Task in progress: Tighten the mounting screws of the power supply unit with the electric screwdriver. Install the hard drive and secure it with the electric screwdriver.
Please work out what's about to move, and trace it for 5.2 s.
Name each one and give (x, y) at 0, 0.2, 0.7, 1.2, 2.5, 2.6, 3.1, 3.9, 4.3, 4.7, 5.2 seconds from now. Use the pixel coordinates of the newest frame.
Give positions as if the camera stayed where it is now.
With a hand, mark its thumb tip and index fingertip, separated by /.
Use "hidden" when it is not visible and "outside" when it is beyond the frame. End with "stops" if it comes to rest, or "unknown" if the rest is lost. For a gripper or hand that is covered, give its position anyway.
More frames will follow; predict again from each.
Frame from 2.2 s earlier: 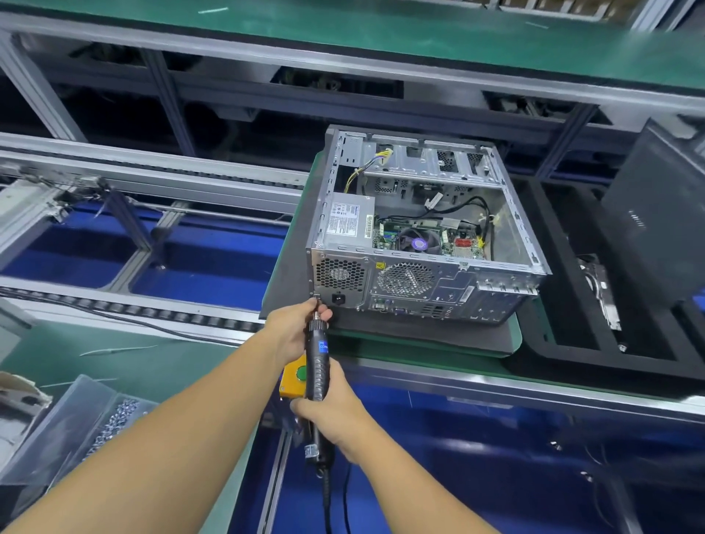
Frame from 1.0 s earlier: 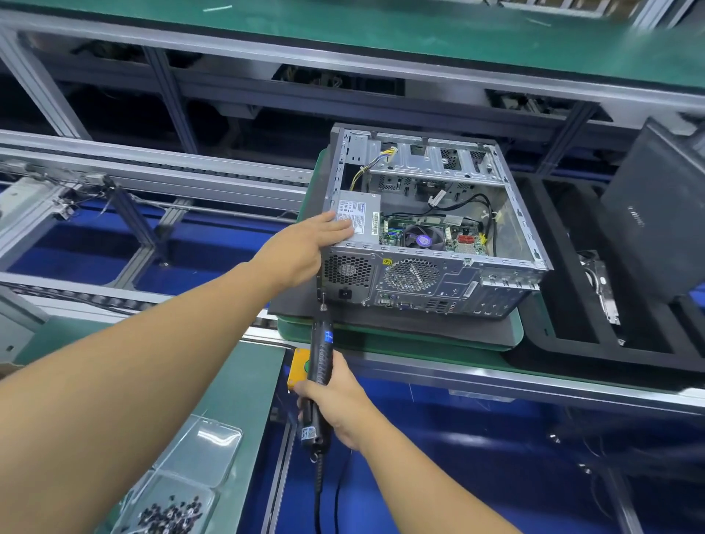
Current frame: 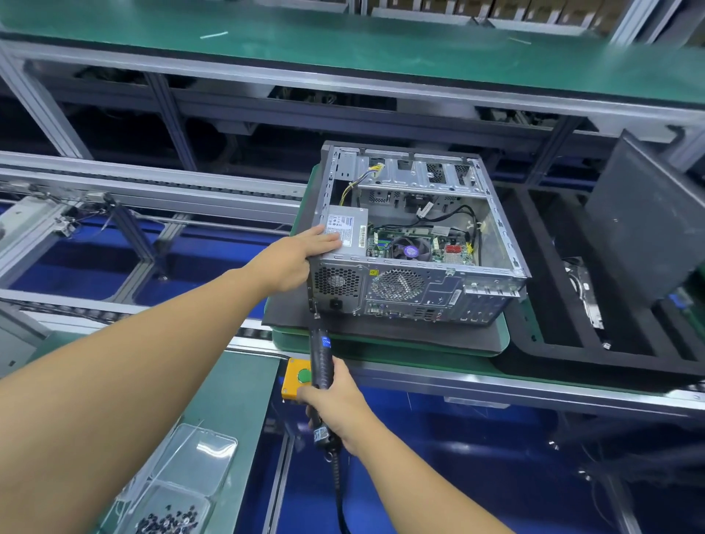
black corded electric screwdriver: (322, 380) (323, 399) (447, 335) (542, 217) (503, 267) (504, 266) (495, 267) (498, 277) stops
hard drive with white label and green circuit board: (584, 293) (584, 293) (584, 293) (584, 293) (584, 293) (584, 293) (584, 293) (581, 276) (579, 296) (585, 215) (486, 175)
left hand: (293, 258)/(339, 237) (300, 265)/(331, 234) (328, 302)/(299, 308) (457, 229)/(446, 248) (438, 240)/(423, 257) (432, 239)/(417, 257) (434, 248)/(418, 266) (560, 208)/(540, 228) (566, 211)/(566, 226) (567, 186)/(569, 207) (487, 139)/(507, 159)
right hand: (297, 398)/(310, 371) (308, 423)/(315, 391) (425, 350)/(428, 321) (519, 216)/(513, 221) (485, 274)/(502, 269) (487, 271)/(499, 269) (483, 275)/(496, 265) (582, 266)/(588, 268) (590, 281)/(601, 291) (616, 191)/(600, 209) (512, 148)/(495, 160)

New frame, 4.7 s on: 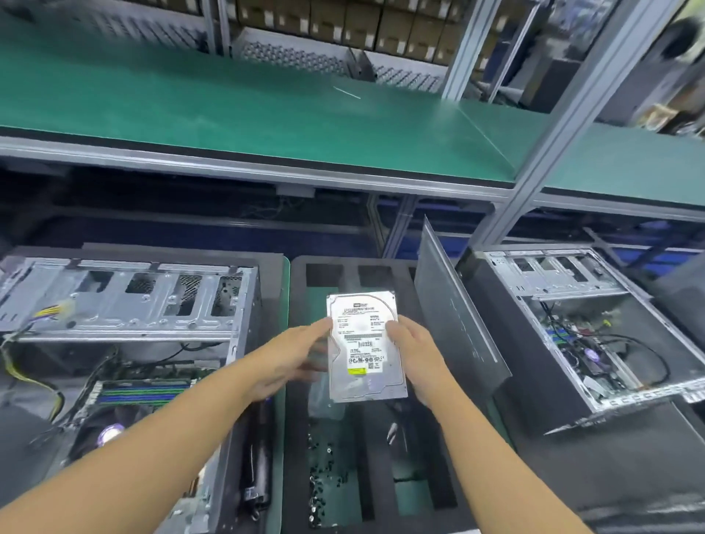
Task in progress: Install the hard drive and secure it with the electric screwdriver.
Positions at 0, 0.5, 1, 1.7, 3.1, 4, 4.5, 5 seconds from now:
hard drive with white label and green circuit board: (365, 346) (184, 340) (153, 385) (186, 381) (185, 314) stops
left hand: (330, 321)/(341, 342) (164, 298)/(214, 315) (146, 343)/(169, 368) (186, 361)/(187, 362) (231, 354)/(222, 386) (322, 370)/(320, 383) (239, 333)/(243, 335) (197, 372)/(204, 357)
right hand: (384, 327)/(378, 340) (188, 322)/(190, 323) (157, 430)/(162, 423) (205, 401)/(212, 391) (317, 398)/(301, 401) (342, 446)/(332, 441) (317, 393)/(317, 388) (203, 364)/(219, 356)

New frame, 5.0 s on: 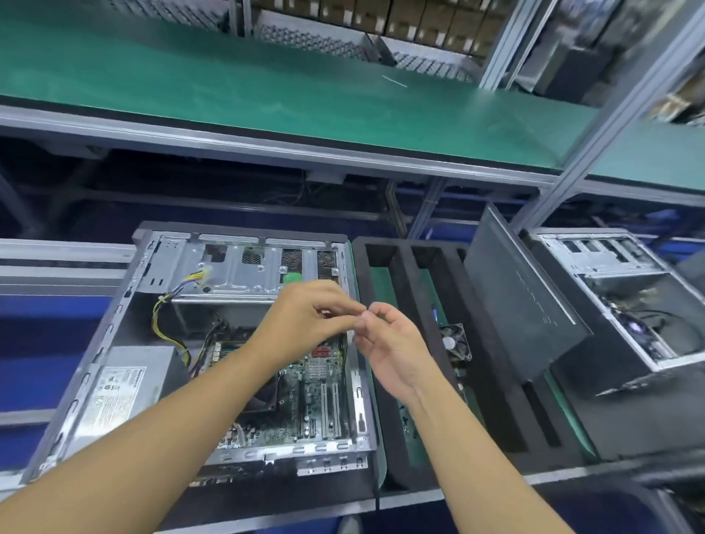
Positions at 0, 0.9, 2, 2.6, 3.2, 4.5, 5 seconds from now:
black corded electric screwdriver: (369, 390) (369, 381) (390, 213) (323, 170) (318, 184) (314, 187) (311, 185)
small screw: (362, 315) hidden hidden (284, 263) (289, 266) (289, 266) (278, 247)
left hand: (363, 322)/(365, 311) (343, 299)/(343, 291) (299, 256)/(300, 252) (280, 267)/(281, 265) (286, 266)/(288, 262) (289, 269)/(282, 267) (269, 246)/(270, 255)
right hand: (361, 317)/(367, 312) (377, 405)/(360, 410) (355, 224)/(373, 176) (306, 155)/(312, 152) (306, 168)/(312, 161) (303, 176)/(307, 168) (296, 173)/(300, 163)

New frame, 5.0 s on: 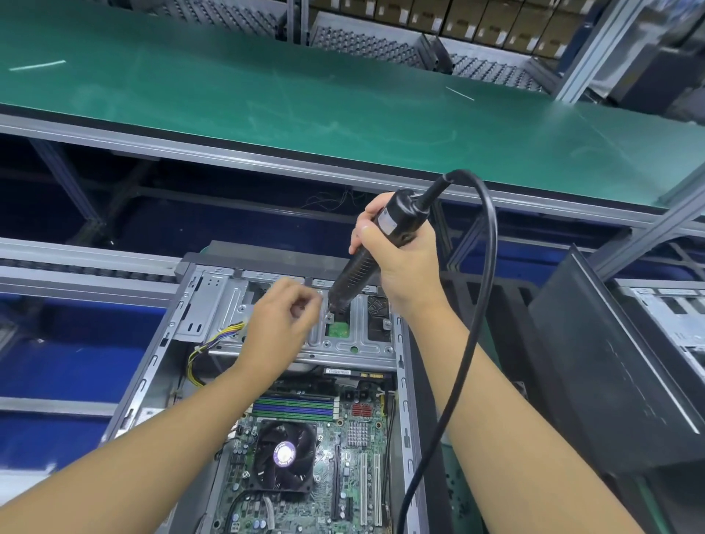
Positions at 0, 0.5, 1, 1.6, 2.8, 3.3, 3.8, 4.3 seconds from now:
black corded electric screwdriver: (377, 248) (378, 245) (383, 246) (376, 250) (376, 252) (345, 247) (348, 245) (413, 210)
left hand: (318, 300)/(318, 311) (337, 335)/(328, 352) (349, 350)/(345, 352) (348, 351)/(343, 352) (347, 350)/(342, 351) (347, 350)/(343, 350) (347, 350)/(343, 350) (356, 365)/(336, 384)
right hand: (358, 228)/(365, 215) (362, 227)/(367, 216) (366, 226)/(372, 215) (360, 227)/(366, 219) (361, 229)/(367, 224) (321, 232)/(328, 230) (323, 225)/(326, 213) (392, 201)/(402, 188)

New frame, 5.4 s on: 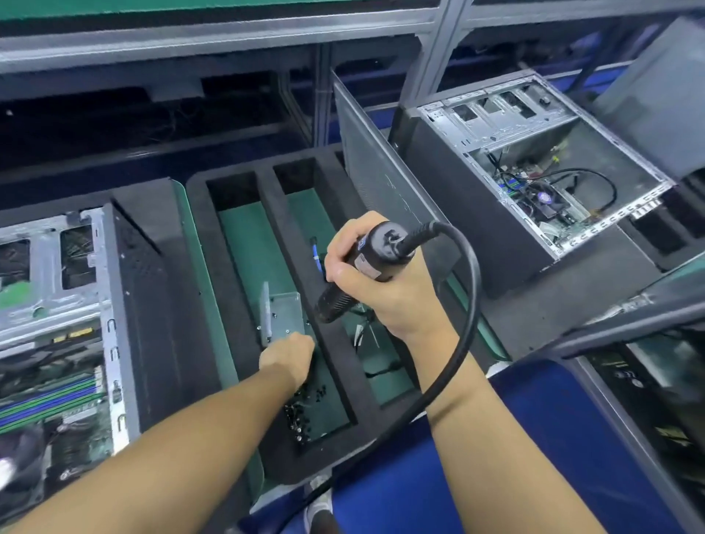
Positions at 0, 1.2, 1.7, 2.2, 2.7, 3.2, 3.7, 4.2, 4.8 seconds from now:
black corded electric screwdriver: (362, 268) (361, 279) (367, 284) (281, 198) outside outside outside outside outside
small screw: hidden hidden hidden hidden (93, 247) (44, 274) (46, 275) (44, 284) (39, 284)
left hand: (279, 360)/(295, 356) (295, 430)/(300, 416) (300, 421)/(306, 400) (250, 282)/(254, 269) (87, 266)/(86, 244) (40, 284)/(48, 260) (41, 287)/(50, 262) (44, 289)/(49, 282) (41, 298)/(41, 268)
right hand: (332, 262)/(341, 251) (332, 274)/(341, 264) (339, 278)/(348, 269) (242, 183)/(246, 162) outside unknown

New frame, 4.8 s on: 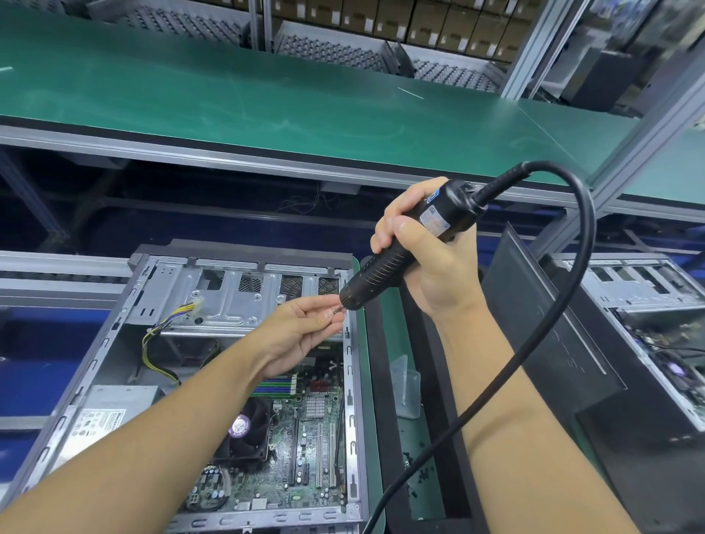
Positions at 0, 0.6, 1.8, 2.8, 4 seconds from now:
black corded electric screwdriver: (410, 243) (404, 237) (379, 244) (367, 251) (375, 222)
left hand: (331, 320)/(342, 303) (330, 313)/(339, 297) (333, 330)/(319, 348) (331, 331)/(323, 348) (340, 337)/(339, 367)
right hand: (386, 223)/(397, 207) (385, 217)/(395, 204) (356, 230)/(362, 216) (347, 239)/(349, 227) (348, 209)/(354, 195)

